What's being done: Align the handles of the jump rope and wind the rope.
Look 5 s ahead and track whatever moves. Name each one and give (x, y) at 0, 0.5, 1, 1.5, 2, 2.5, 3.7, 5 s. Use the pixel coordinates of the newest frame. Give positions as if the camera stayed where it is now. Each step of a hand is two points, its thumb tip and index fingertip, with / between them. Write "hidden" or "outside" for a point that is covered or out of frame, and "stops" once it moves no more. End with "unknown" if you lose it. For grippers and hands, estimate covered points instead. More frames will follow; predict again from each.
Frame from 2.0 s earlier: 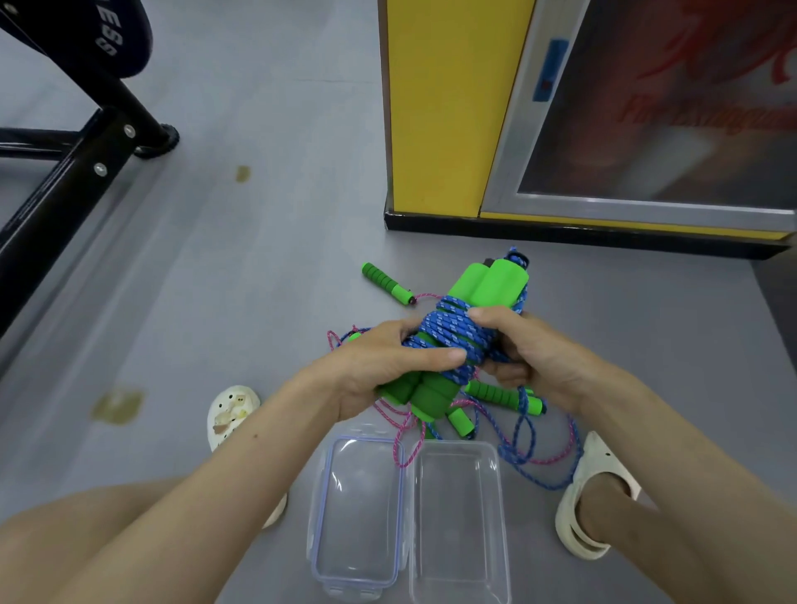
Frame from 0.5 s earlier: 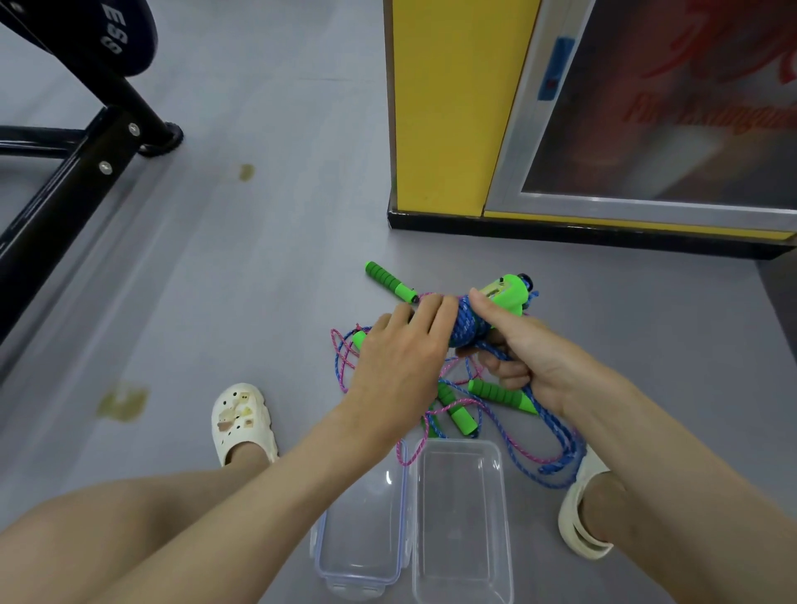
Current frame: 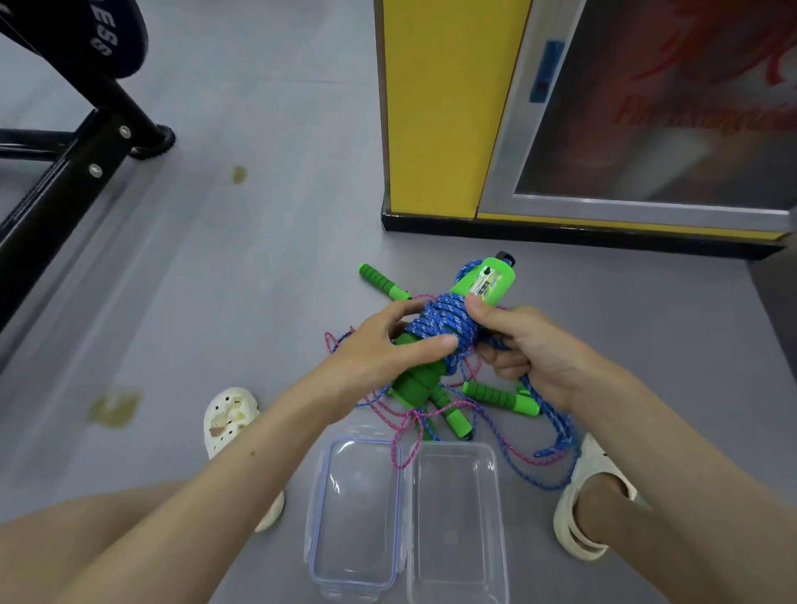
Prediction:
blue jump rope with green handles: (446, 324) (439, 320) (428, 323) (434, 325) (456, 327) (444, 319) (467, 330) (447, 326)
left hand: (460, 339)/(445, 308) (469, 351)/(435, 292) (457, 357)/(428, 310) (445, 348)/(425, 282) (450, 366)/(437, 296) (460, 358)/(451, 328) (493, 376)/(465, 325) (463, 365)/(453, 328)
right hand: (461, 298)/(457, 337) (455, 301)/(465, 341) (450, 312)/(466, 356) (449, 331)/(453, 369) (439, 303)/(466, 345) (446, 318)/(443, 340) (481, 281)/(462, 310) (470, 311)/(469, 341)

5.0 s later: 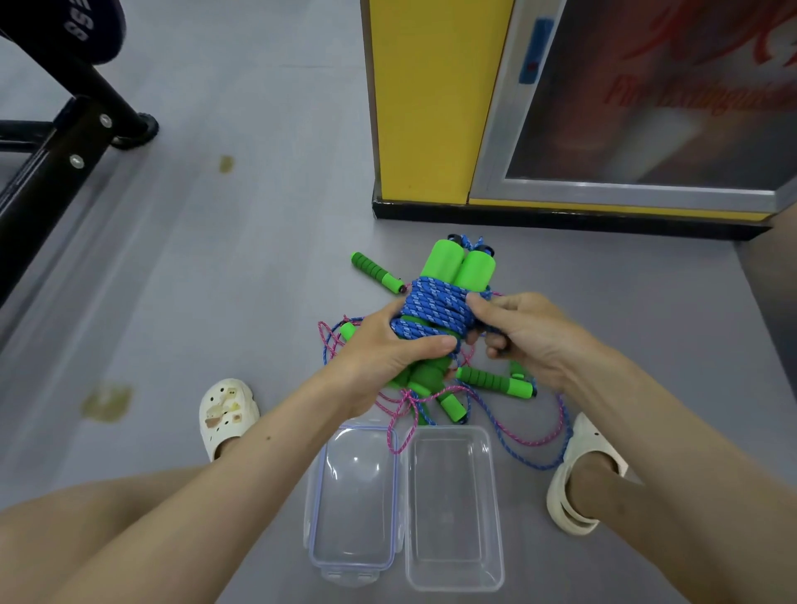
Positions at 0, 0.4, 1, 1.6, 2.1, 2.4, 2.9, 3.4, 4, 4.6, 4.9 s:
blue jump rope with green handles: (438, 309) (436, 310) (434, 317) (430, 333) (438, 324) (437, 330) (429, 336) (434, 353) (425, 368) stops
left hand: (455, 347)/(444, 311) (455, 345)/(438, 309) (453, 352)/(443, 321) (460, 375)/(441, 333) (463, 361)/(448, 325) (462, 367)/(447, 330) (458, 376)/(443, 336) (461, 390)/(447, 358) (449, 406)/(436, 372) (443, 408)/(434, 373) (445, 405)/(438, 366)
right hand: (462, 294)/(460, 324) (470, 305)/(474, 307) (465, 305)/(457, 302) (447, 336)/(454, 333) (460, 302)/(460, 303) (455, 311)/(463, 311) (453, 331)/(445, 318) (450, 347)/(457, 351) (439, 362)/(445, 359) (438, 380)/(441, 379) (442, 382)/(453, 385)

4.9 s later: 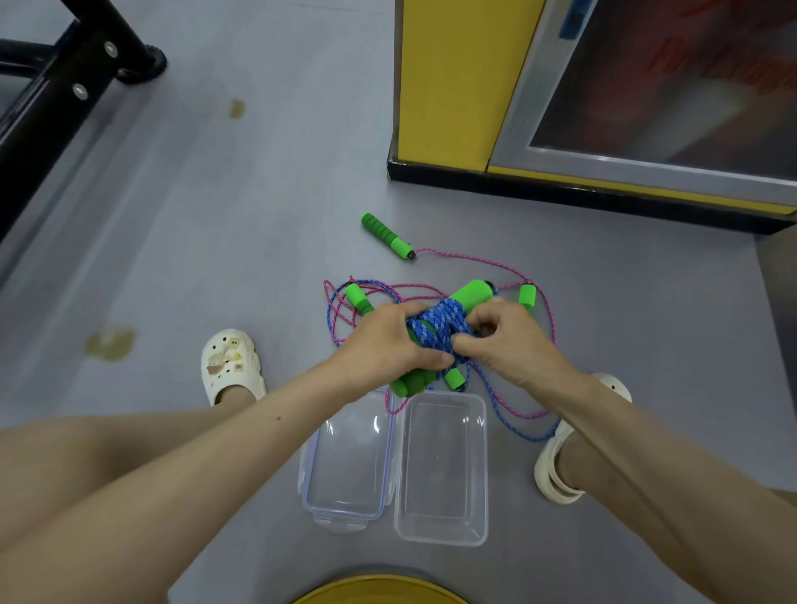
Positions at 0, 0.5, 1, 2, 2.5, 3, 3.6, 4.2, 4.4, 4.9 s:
blue jump rope with green handles: (440, 328) (440, 336) (444, 312) (444, 321) (442, 319) (442, 302) (461, 280) (481, 270) (479, 267) (471, 272)
left hand: (452, 365)/(448, 327) (457, 369)/(446, 322) (463, 344)/(447, 309) (461, 358)/(455, 322) (452, 355)/(456, 308) (462, 326)/(455, 306) (483, 323)/(447, 261) (495, 308)/(461, 241) (493, 309)/(465, 243) (489, 313)/(459, 255)
right hand: (450, 343)/(462, 346) (457, 343)/(471, 353) (459, 313)/(465, 315) (450, 330)/(464, 333) (455, 331)/(466, 338) (468, 297)/(473, 275) (485, 282)/(496, 315) (503, 265)/(496, 285) (508, 269)/(498, 280) (496, 272)/(489, 290)

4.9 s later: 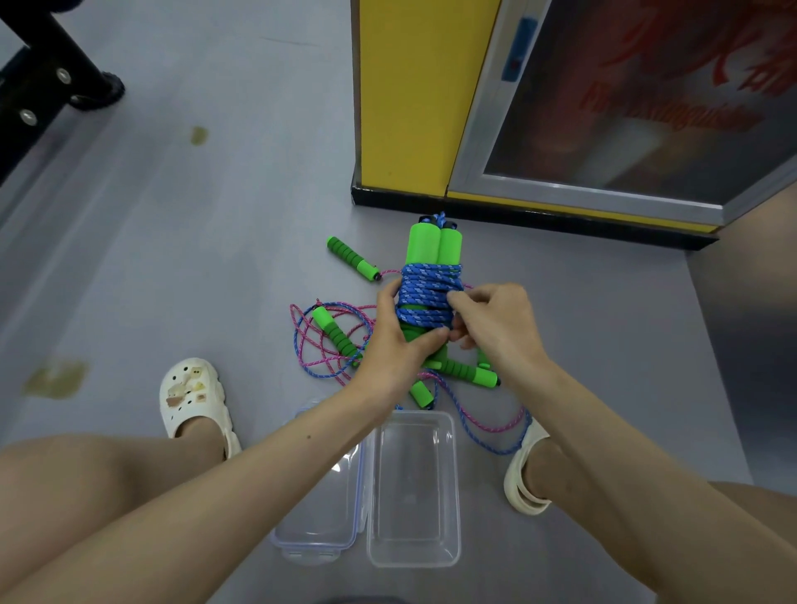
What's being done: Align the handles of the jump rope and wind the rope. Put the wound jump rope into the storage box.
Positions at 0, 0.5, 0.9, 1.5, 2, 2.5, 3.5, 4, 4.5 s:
blue jump rope with green handles: (428, 294) (428, 301) (425, 297) (429, 294) (426, 305) (453, 334) (434, 451) (430, 472) (429, 473)
left hand: (446, 332)/(416, 278) (438, 329)/(430, 295) (417, 297)/(423, 288) (426, 300)/(421, 278) (421, 311)/(417, 292) (467, 361)/(451, 338) (464, 481)/(444, 455) (427, 495)/(426, 473) (430, 493)/(417, 467)
right hand: (452, 293)/(446, 310) (448, 293)/(463, 316) (446, 292)/(464, 317) (468, 284)/(461, 323) (446, 309)/(453, 345) (472, 277)/(439, 312) (443, 430)/(434, 440) (458, 472)/(447, 473) (458, 474)/(446, 467)

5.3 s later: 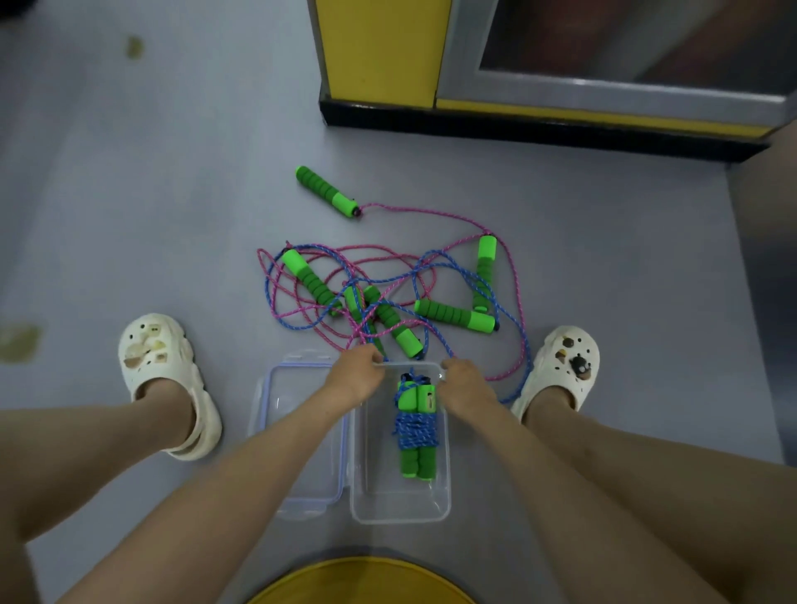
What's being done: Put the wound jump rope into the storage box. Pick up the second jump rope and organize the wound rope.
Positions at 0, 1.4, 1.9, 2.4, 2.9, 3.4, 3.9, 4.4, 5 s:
blue jump rope with green handles: (441, 311) (401, 310) (169, 273) (259, 238) (269, 277) (144, 221) (275, 241) (320, 259) (224, 231)
left hand: (376, 366)/(379, 362) (369, 327)/(381, 310) (258, 237)/(239, 285) (310, 221)/(357, 217) (311, 309)/(305, 314) (221, 198)/(201, 213) (329, 228)/(364, 205) (352, 284)/(362, 260) (294, 234)/(273, 248)
right hand: (444, 384)/(444, 370) (431, 324)/(457, 323) (418, 284)/(420, 321) (327, 301)/(335, 338) (365, 276)/(367, 268) (477, 126)/(475, 177) (364, 271)/(367, 306) (386, 315)/(375, 300) (361, 261)/(399, 283)

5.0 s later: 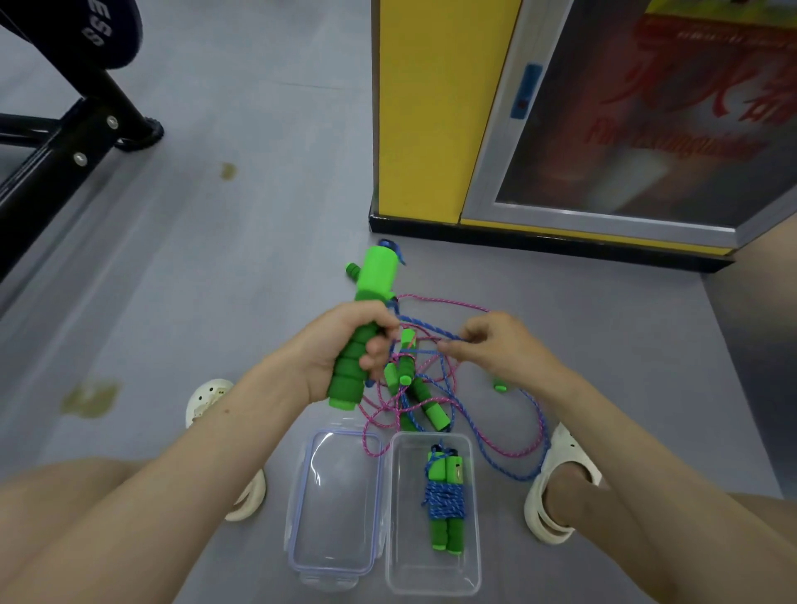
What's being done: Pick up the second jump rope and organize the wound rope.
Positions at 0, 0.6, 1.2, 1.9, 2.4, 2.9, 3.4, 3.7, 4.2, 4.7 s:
blue jump rope with green handles: (365, 324) (341, 310) (395, 317) (410, 366) (384, 322) (304, 272) (395, 325) (346, 303) (326, 316) (387, 330)
left hand: (397, 326)/(391, 335) (372, 297)/(386, 298) (424, 303)/(414, 291) (429, 392)/(424, 386) (422, 321)/(461, 293) (335, 264)/(318, 258) (409, 342)/(405, 315) (372, 305)/(360, 299) (357, 299)/(346, 304) (421, 328)/(438, 322)
right hand: (432, 345)/(459, 361) (463, 294)/(457, 322) (424, 365)/(415, 375) (433, 368)/(441, 366) (436, 345)/(440, 355) (425, 322)/(432, 341) (423, 356)/(425, 353) (461, 336)/(488, 357) (493, 338)/(517, 332) (425, 359)/(409, 335)

